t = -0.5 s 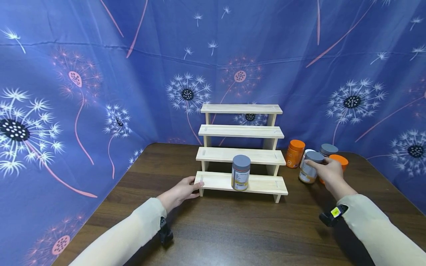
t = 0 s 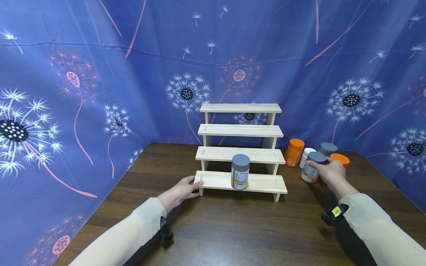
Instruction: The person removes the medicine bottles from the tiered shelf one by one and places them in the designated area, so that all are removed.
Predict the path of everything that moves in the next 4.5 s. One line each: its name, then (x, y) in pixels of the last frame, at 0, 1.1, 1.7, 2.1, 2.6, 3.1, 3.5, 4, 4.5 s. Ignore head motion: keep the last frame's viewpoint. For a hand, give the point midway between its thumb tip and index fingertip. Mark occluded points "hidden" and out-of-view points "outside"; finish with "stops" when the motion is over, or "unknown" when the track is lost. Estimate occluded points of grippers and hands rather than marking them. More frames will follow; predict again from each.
right hand: (325, 160) (324, 139) (303, 144) (283, 149) (267, 157) (252, 160) (245, 162) (247, 161) (252, 158)

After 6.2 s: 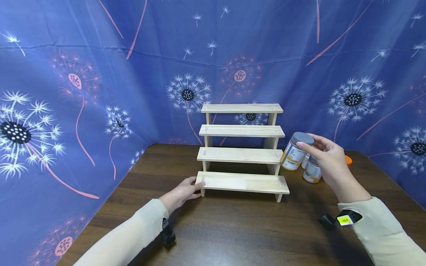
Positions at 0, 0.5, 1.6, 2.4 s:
gray-lidded medicine bottle with white and yellow label: (296, 151) (303, 152) (300, 166) (300, 170)
right hand: (308, 138) (314, 139) (311, 154) (310, 159)

